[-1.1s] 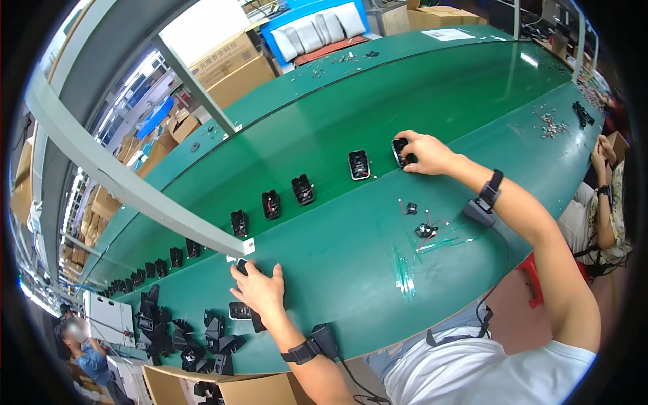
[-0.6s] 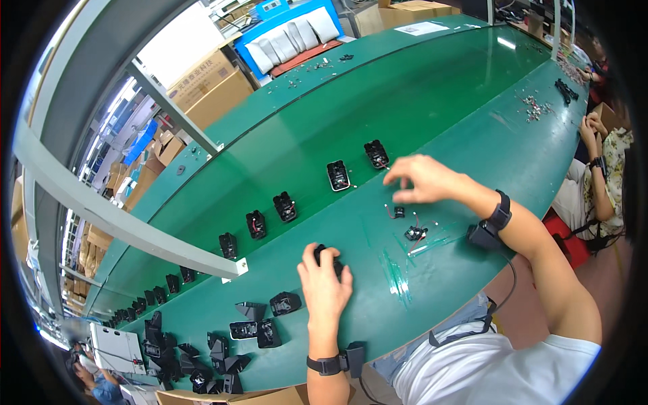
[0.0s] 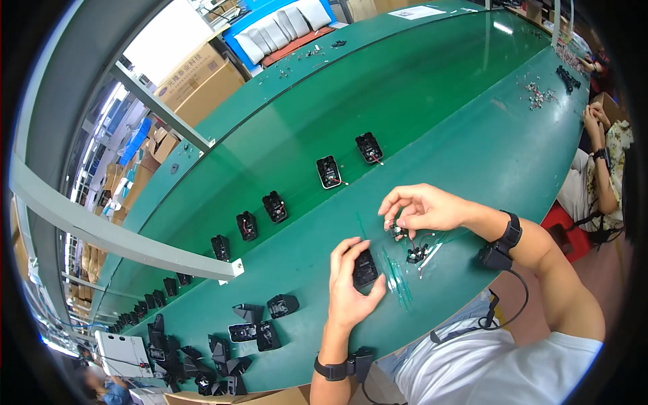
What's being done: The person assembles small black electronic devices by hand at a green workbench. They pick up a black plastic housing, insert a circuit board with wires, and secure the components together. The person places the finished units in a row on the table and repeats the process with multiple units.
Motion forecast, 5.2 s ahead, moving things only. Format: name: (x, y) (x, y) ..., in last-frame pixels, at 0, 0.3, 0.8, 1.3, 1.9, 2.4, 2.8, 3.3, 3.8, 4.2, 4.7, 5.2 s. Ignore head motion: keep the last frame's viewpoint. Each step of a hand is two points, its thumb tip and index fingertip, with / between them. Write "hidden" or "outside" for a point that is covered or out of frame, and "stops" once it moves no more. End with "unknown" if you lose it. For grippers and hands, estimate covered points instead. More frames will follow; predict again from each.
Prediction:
black plastic housing: (362, 269) (384, 270) (391, 269) (393, 268) (394, 269) (392, 261) (388, 253) (408, 259) (409, 254) (404, 247) (405, 243) (407, 240)
small circuit board with wires: (399, 232) (391, 247) (388, 242) (393, 241) (393, 244) (406, 248) (404, 265) hidden hidden hidden hidden (413, 245)
left hand: (381, 277)/(367, 243) (402, 285)/(401, 253) (405, 278)/(393, 245) (406, 280)/(405, 252) (404, 276)/(393, 247) (410, 282)/(380, 236) (408, 269)/(369, 229) (427, 280)/(393, 228) (429, 274)/(398, 227) (423, 263)/(386, 222) (423, 261)/(391, 220) (422, 255)/(392, 217)
right hand: (400, 226)/(381, 213) (398, 247)/(387, 237) (393, 242)/(388, 235) (397, 236)/(392, 231) (402, 242)/(396, 239) (411, 247)/(409, 243) (413, 261)/(412, 258) (425, 262)/(426, 257) (425, 259)/(425, 256) (422, 256)/(420, 252) (425, 251)/(424, 245) (420, 241)/(421, 236)

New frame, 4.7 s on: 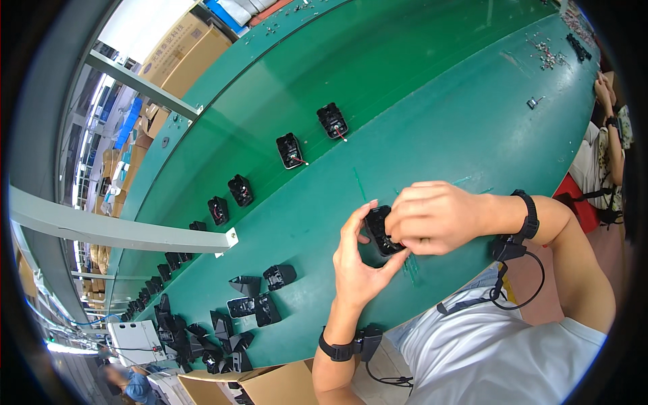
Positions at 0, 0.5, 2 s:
left hand: (405, 249)/(367, 204) (405, 241)/(367, 201) (401, 236)/(369, 189)

